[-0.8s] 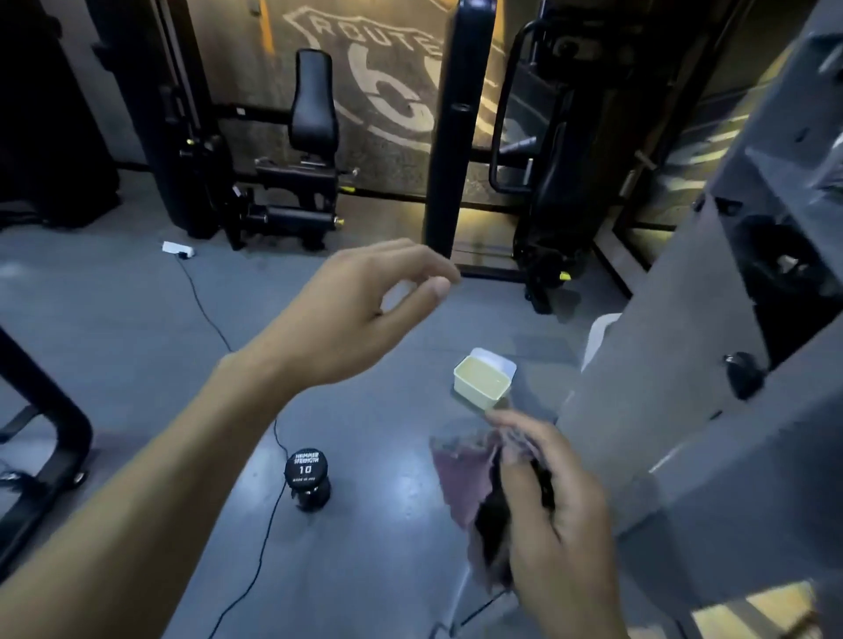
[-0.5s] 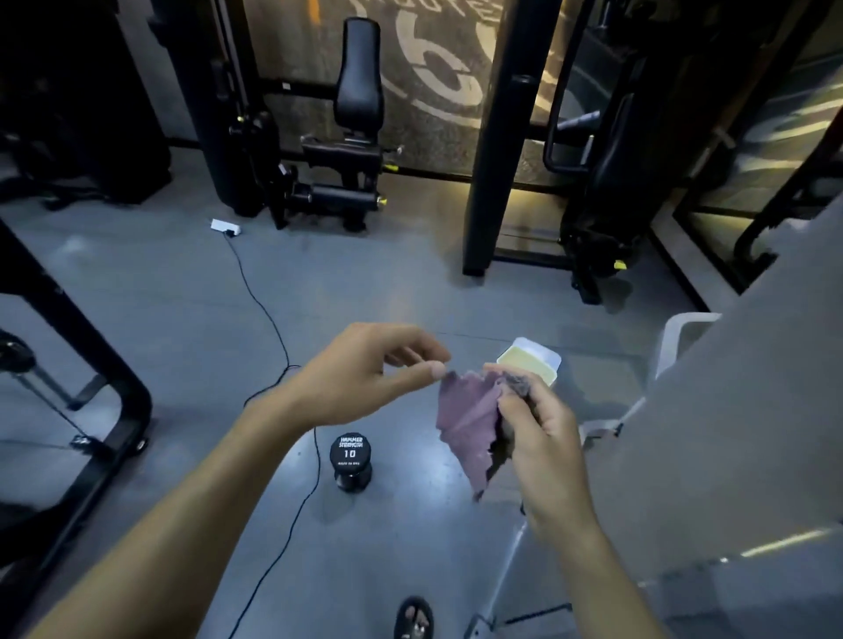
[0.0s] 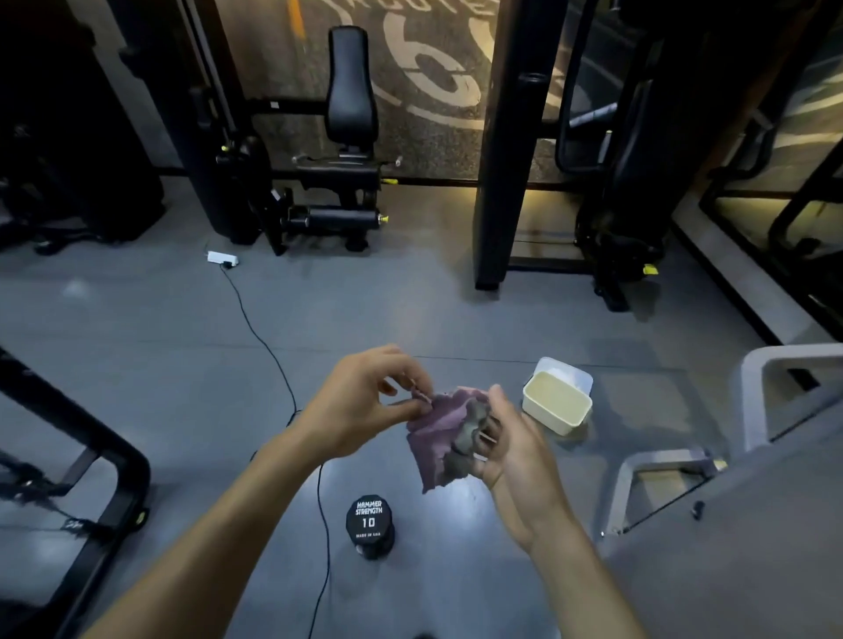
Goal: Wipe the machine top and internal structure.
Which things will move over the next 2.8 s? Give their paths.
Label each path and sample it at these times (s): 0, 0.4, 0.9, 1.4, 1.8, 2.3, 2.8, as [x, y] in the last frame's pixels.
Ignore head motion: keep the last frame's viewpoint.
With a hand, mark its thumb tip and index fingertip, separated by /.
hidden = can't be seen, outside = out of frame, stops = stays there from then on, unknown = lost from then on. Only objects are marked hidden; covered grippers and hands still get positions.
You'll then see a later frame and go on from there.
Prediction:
purple cleaning cloth: [448, 437] [475, 335] [538, 261] [593, 276] [572, 335] [549, 405] [551, 409]
left hand: [427, 410]/[429, 398] [463, 297]/[456, 294] [544, 245]/[542, 242] [596, 255]/[587, 268] [561, 332]/[568, 327] [545, 402]/[542, 404] [546, 399]/[545, 400]
right hand: [489, 390]/[453, 399] [510, 306]/[486, 320] [539, 257]/[538, 261] [595, 266]/[590, 279] [571, 334]/[576, 341] [547, 404]/[547, 407] [554, 410]/[554, 412]

